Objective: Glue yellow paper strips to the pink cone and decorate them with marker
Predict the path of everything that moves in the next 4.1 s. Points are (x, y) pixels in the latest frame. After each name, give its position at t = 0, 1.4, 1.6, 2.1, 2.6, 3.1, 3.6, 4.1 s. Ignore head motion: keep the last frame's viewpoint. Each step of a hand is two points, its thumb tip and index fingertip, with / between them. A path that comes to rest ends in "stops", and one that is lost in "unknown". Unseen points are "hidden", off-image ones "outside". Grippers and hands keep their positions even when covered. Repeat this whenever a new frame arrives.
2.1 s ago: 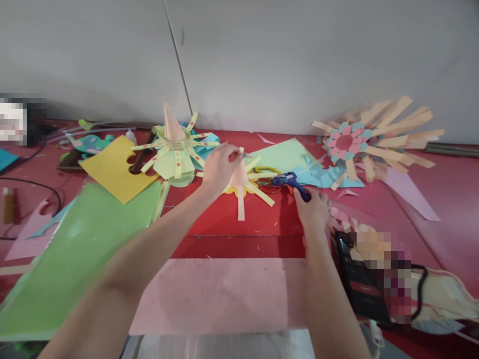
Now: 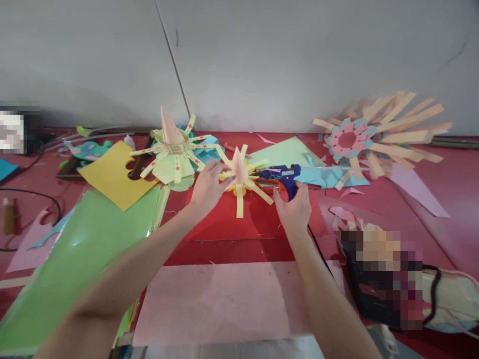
blue hot glue gun: (284, 177) (272, 181) (271, 181) (270, 183) (271, 184) (271, 183) (271, 183) (296, 176)
left hand: (230, 176)/(231, 173) (236, 199)/(235, 188) (238, 199)/(237, 191) (238, 199)/(237, 195) stops
right hand: (276, 187)/(290, 181) (267, 192)/(279, 186) (268, 194)/(278, 187) (271, 195)/(277, 188) (272, 197)/(278, 189) (272, 196)/(278, 188) (269, 195)/(279, 189) (287, 185)/(300, 186)

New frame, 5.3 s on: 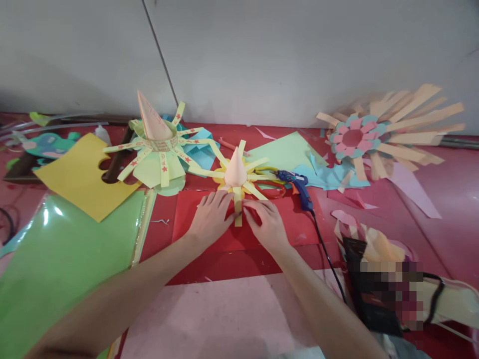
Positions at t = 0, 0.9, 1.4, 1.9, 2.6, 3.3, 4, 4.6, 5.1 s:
left hand: (233, 211)/(232, 196) (234, 213)/(237, 195) (235, 213)/(237, 196) (230, 213)/(231, 217) (229, 212)/(230, 215) (222, 195)/(218, 206) (241, 153)/(236, 154) (240, 146)/(242, 147) (238, 147)/(242, 149)
right hand: (246, 211)/(243, 206) (248, 211)/(242, 201) (250, 211)/(242, 201) (249, 213)/(236, 200) (244, 206)/(233, 196) (327, 198)/(315, 189) (309, 190)/(310, 193) (293, 194)/(303, 195) (293, 192)/(305, 193)

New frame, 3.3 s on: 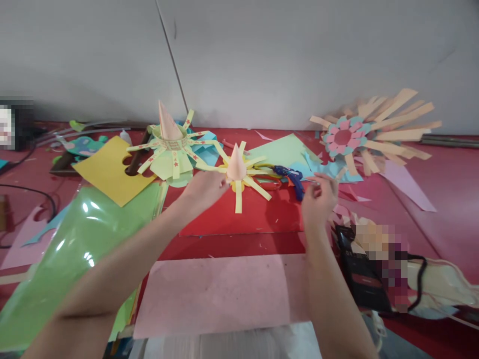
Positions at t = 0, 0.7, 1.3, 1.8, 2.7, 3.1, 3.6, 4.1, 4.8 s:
blue hot glue gun: (293, 177) (293, 176) (293, 176) (294, 177) (294, 172) (270, 176) (267, 179) stops
left hand: (224, 183)/(220, 193) (239, 147)/(236, 149) (238, 141)/(240, 143) (237, 143)/(241, 144) (230, 166)/(231, 167) (234, 185)/(232, 179) (238, 199)/(238, 188) (241, 201)/(244, 196) (239, 200)/(239, 198)
right hand: (316, 186)/(306, 179) (301, 181)/(304, 186) (287, 185)/(298, 187) (288, 184)/(299, 185) (284, 183)/(296, 181) (264, 189)/(276, 184) (263, 192)/(274, 187) (265, 192)/(275, 186) (267, 195)/(274, 188)

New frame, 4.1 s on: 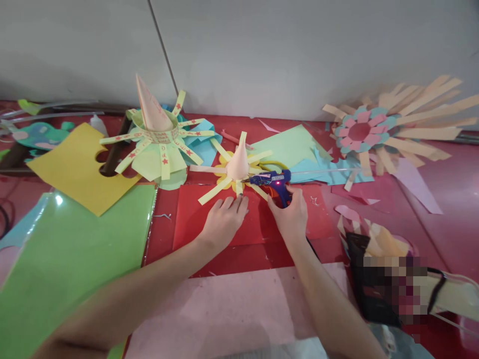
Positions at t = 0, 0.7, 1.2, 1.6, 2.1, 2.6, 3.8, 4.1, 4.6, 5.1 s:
blue hot glue gun: (276, 182) (274, 183) (274, 183) (275, 183) (276, 184) (302, 180) stops
right hand: (271, 196)/(283, 189) (274, 199)/(282, 191) (275, 198)/(281, 191) (276, 200)/(282, 191) (271, 198)/(284, 190) (297, 186)/(312, 184) (258, 203)/(255, 202) stops

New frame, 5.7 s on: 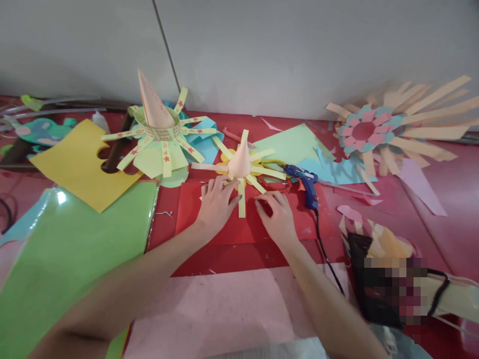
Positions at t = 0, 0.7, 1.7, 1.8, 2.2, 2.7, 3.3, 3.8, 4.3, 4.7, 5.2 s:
left hand: (236, 195)/(238, 184) (237, 195)/(239, 184) (241, 197)/(241, 186) (241, 198)/(241, 186) (242, 199)/(240, 187) (244, 198)/(239, 192) (238, 149)/(242, 135) (246, 146)/(242, 150) (251, 138)/(256, 138) (249, 143)/(255, 145) (249, 140)/(254, 137)
right hand: (259, 202)/(255, 201) (259, 202)/(255, 201) (260, 202)/(255, 200) (260, 202)/(255, 200) (260, 202)/(255, 200) (259, 201)/(256, 198) (317, 189)/(315, 180) (315, 187)/(317, 187) (303, 187)/(311, 188) (298, 185)/(310, 188) (305, 185)/(312, 186)

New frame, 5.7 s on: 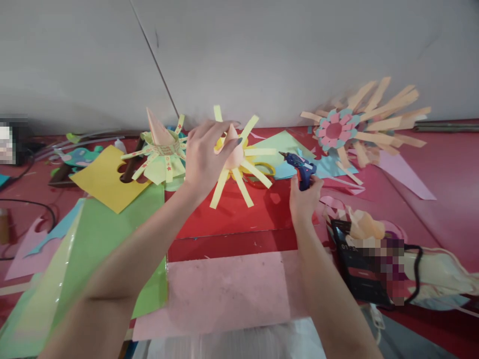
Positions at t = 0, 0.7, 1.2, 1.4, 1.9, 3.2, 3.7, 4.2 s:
pink paper cone with yellow strips: (233, 155) (230, 168) stops
blue hot glue gun: (302, 168) (296, 170) (293, 171) (293, 171) (268, 178) (259, 179) stops
left hand: (233, 139)/(239, 131) (229, 157)/(231, 148) (230, 199)/(226, 186) (231, 206)/(230, 187) (232, 205)/(233, 193) (233, 205)/(234, 198) stops
right hand: (295, 176)/(306, 176) (287, 176)/(301, 179) (285, 180)/(298, 179) (284, 181)/(297, 179) (262, 188)/(274, 182) (259, 189)/(264, 181) (258, 189)/(264, 181) (260, 189)/(270, 182)

